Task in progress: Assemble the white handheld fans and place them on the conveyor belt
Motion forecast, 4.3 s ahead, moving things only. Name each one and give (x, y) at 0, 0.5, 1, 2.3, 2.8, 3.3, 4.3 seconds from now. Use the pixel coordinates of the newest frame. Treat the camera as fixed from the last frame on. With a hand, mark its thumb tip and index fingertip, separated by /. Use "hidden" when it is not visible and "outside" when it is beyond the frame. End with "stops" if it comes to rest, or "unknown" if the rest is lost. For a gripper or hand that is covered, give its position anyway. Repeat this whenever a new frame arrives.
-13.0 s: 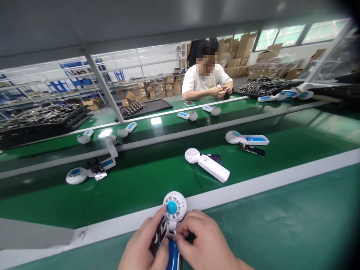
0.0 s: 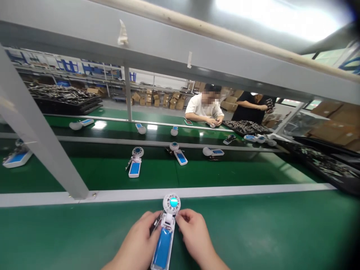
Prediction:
white handheld fan: (167, 230) (168, 213) (176, 211) (133, 139) (127, 143) stops
white handheld fan: (178, 154) (178, 154) (178, 154) (178, 154) (160, 175) (183, 217) (187, 211)
left hand: (160, 222)/(166, 213) (160, 218)/(166, 211) (161, 223)/(168, 212) (131, 157)/(127, 149) (155, 194)/(156, 197) (167, 241)/(172, 249) (174, 214)/(175, 217)
right hand: (178, 213)/(175, 219) (169, 217)/(166, 221) (170, 219)/(166, 227) (175, 210)/(173, 211) (176, 206)/(173, 207) (182, 219)/(176, 220) (184, 211)/(183, 213)

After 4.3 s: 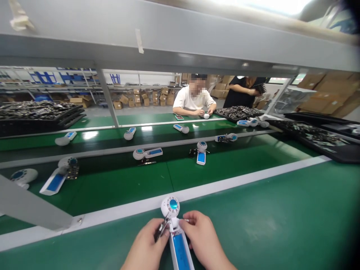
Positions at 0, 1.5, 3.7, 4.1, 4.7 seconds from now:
white handheld fan: (176, 232) (174, 231) outside hidden hidden
white handheld fan: (147, 154) (147, 154) (140, 203) (162, 233) (160, 231)
left hand: (169, 228)/(172, 230) (165, 236)/(173, 224) (132, 236)/(137, 230) (160, 262)/(159, 262) (138, 227)/(139, 221)
right hand: (182, 220)/(181, 222) (177, 233)/(172, 240) (169, 210)/(165, 215) (169, 221)/(166, 227) (166, 216)/(161, 223)

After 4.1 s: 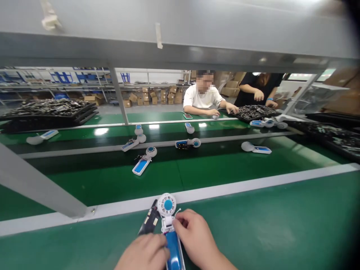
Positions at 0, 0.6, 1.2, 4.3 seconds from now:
white handheld fan: (170, 229) (169, 228) (166, 231) (130, 162)
white handheld fan: (144, 161) (144, 161) (144, 161) (169, 258)
left hand: (168, 258)/(166, 258) (146, 222)/(147, 215) (159, 219)/(164, 210) (160, 252)/(161, 237)
right hand: (177, 219)/(173, 224) (173, 213)/(168, 220) (171, 220)/(166, 228) (173, 229)/(167, 226)

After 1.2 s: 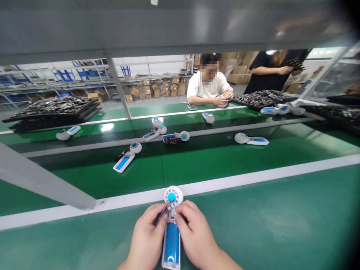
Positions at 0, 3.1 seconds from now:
white handheld fan: (172, 225) (133, 156)
white handheld fan: (128, 157) (176, 269)
left hand: (165, 212)/(170, 203) (168, 244)/(168, 229)
right hand: (178, 213)/(172, 220) (180, 221)/(173, 219)

